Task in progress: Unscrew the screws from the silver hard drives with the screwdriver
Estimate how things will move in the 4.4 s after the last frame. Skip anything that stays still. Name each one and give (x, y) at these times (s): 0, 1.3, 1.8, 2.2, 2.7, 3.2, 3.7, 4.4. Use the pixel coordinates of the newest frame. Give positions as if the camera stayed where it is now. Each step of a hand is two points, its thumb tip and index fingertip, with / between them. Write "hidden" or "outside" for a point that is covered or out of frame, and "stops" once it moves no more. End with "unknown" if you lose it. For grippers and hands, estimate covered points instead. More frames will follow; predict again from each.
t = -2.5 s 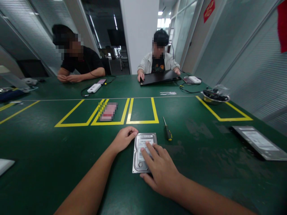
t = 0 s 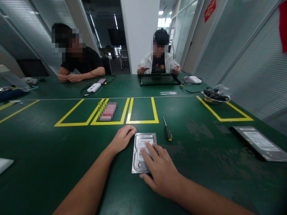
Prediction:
silver hard drive: hidden (145, 152) (145, 152) (147, 152) (148, 153) (149, 153) stops
black and yellow screwdriver: (168, 131) (168, 131) (168, 131) (168, 131) (168, 131) (168, 131) (167, 129) (165, 110)
left hand: (135, 131)/(136, 133) (136, 133)/(138, 134) (137, 133)/(136, 135) (137, 134)/(137, 133) (137, 132)/(137, 133) (135, 131)/(138, 131) (135, 136)/(139, 132) (138, 136)/(140, 134)

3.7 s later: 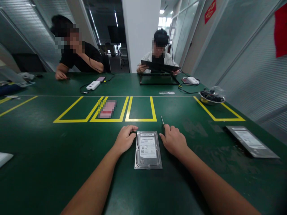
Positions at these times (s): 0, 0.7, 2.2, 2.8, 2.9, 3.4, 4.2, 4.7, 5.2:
black and yellow screwdriver: (164, 127) (163, 109) (141, 115) (141, 116) (139, 116) (136, 117) stops
right hand: (162, 133)/(165, 128) (168, 102)/(165, 101) (139, 112)/(142, 108) (138, 113)/(140, 109) (137, 114)/(139, 109) (135, 116)/(135, 110) (136, 115)/(132, 110) (135, 115)/(133, 111) (133, 115)/(133, 111)

